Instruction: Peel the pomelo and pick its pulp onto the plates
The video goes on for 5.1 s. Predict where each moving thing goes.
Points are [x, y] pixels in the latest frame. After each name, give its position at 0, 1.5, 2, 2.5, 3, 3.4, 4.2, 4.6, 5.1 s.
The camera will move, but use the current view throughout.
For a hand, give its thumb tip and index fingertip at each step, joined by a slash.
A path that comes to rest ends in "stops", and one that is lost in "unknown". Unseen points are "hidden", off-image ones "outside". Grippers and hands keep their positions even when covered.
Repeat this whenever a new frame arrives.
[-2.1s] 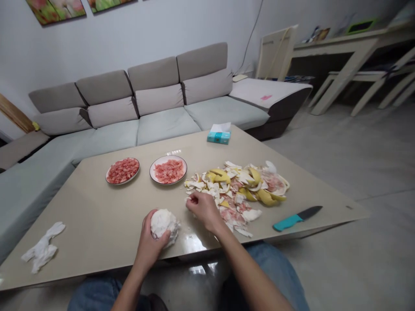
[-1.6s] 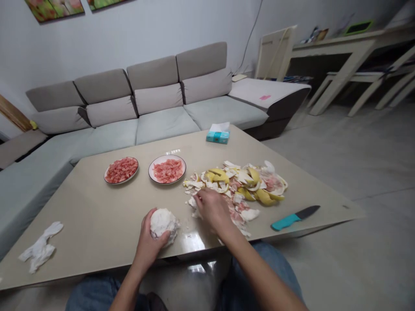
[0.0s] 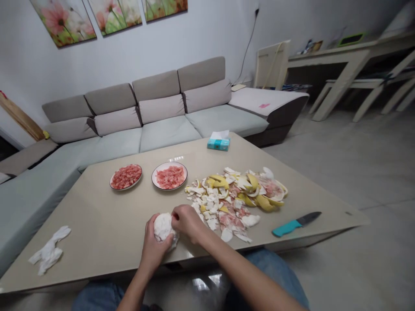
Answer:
right hand: [175, 218]/[172, 218] [194, 205]/[188, 198] [171, 219]/[172, 220] [194, 205]/[189, 205] [177, 223]/[174, 222] [176, 223]/[174, 225] [179, 225]/[176, 225] [189, 210]/[185, 210] [188, 221]/[184, 217]

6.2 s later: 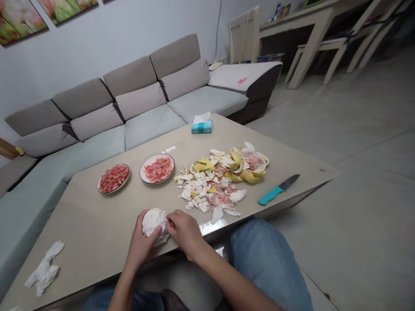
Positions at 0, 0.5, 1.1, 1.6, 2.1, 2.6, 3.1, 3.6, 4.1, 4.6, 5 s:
left hand: [158, 225]/[150, 212] [159, 225]/[151, 212] [159, 224]/[150, 211] [157, 224]/[146, 209] [161, 237]/[148, 213] [157, 226]/[151, 206] [156, 221]/[153, 203] [156, 222]/[151, 202] [159, 221]/[151, 205] [163, 223]/[147, 208] [162, 226]/[150, 208]
right hand: [169, 222]/[167, 222] [173, 218]/[169, 219] [175, 214]/[173, 217] [194, 194]/[187, 190] [178, 213]/[173, 209] [161, 219]/[162, 219] [162, 216]/[162, 213] [161, 213]/[158, 211] [179, 183]/[174, 183] [161, 216]/[161, 214] [158, 218]/[158, 218]

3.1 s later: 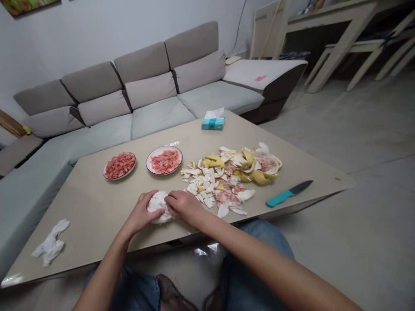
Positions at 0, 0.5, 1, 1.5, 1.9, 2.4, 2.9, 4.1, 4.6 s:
left hand: [162, 209]/[160, 192] [162, 210]/[157, 191] [164, 209]/[157, 193] [168, 212]/[153, 196] [167, 215]/[156, 197] stops
right hand: [169, 205]/[168, 203] [168, 202]/[165, 200] [188, 175]/[183, 175] [168, 205]/[168, 203] [165, 206]/[164, 206] [163, 207]/[161, 207] [168, 203]/[165, 204] [175, 209]/[175, 213] [177, 207]/[174, 210]

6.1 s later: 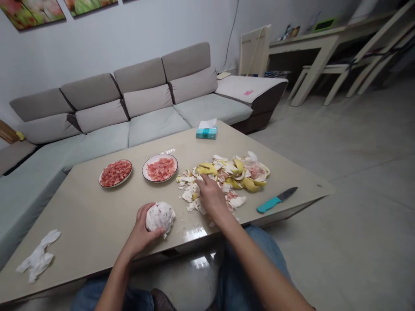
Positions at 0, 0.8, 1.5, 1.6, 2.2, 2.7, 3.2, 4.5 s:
left hand: [161, 228]/[155, 206] [163, 221]/[157, 203] [164, 225]/[159, 204] [163, 226]/[159, 205] [163, 225]/[156, 206] [164, 227]/[158, 208] [163, 229]/[157, 209] [166, 233]/[162, 211]
right hand: [203, 187]/[196, 181] [168, 213]/[166, 213] [168, 209]/[166, 211] [169, 203]/[167, 205] [185, 198]/[179, 196] [168, 217]/[165, 217] [167, 215]/[167, 216] [169, 213]/[170, 213]

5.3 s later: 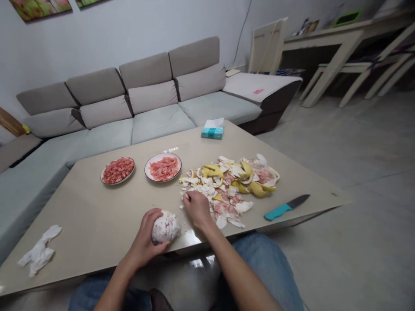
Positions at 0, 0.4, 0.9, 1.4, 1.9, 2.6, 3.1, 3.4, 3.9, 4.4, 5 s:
left hand: [165, 238]/[163, 215] [162, 237]/[158, 213] [163, 233]/[157, 208] [167, 234]/[161, 211] [168, 233]/[161, 210] [165, 235]/[160, 211] [163, 234]/[161, 210] [165, 234]/[164, 213] stops
right hand: [186, 196]/[185, 201] [212, 193]/[202, 181] [180, 221]/[175, 216] [173, 227]/[174, 229] [175, 223]/[173, 223] [196, 197]/[192, 198] [180, 224]/[174, 218] [175, 229]/[170, 221] [177, 225]/[172, 224] [178, 221]/[175, 222] [177, 208]/[173, 210]

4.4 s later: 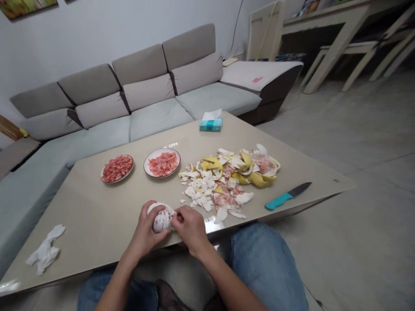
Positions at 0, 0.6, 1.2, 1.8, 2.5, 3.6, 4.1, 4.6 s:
peeled white pomelo: [161, 218] [162, 219] [160, 220] [163, 220] [164, 220] [160, 220] [155, 224] [155, 224]
left hand: [165, 229]/[165, 210] [166, 229]/[165, 210] [164, 232]/[163, 213] [167, 228]/[158, 203] [167, 227]/[161, 207] [162, 229]/[158, 207] [158, 233]/[155, 209] [158, 234]/[155, 210]
right hand: [178, 216]/[175, 217] [176, 203]/[172, 205] [204, 188]/[194, 178] [186, 206]/[182, 199] [174, 217]/[174, 219] [197, 188]/[191, 186] [171, 211]/[168, 206] [162, 215]/[161, 217]

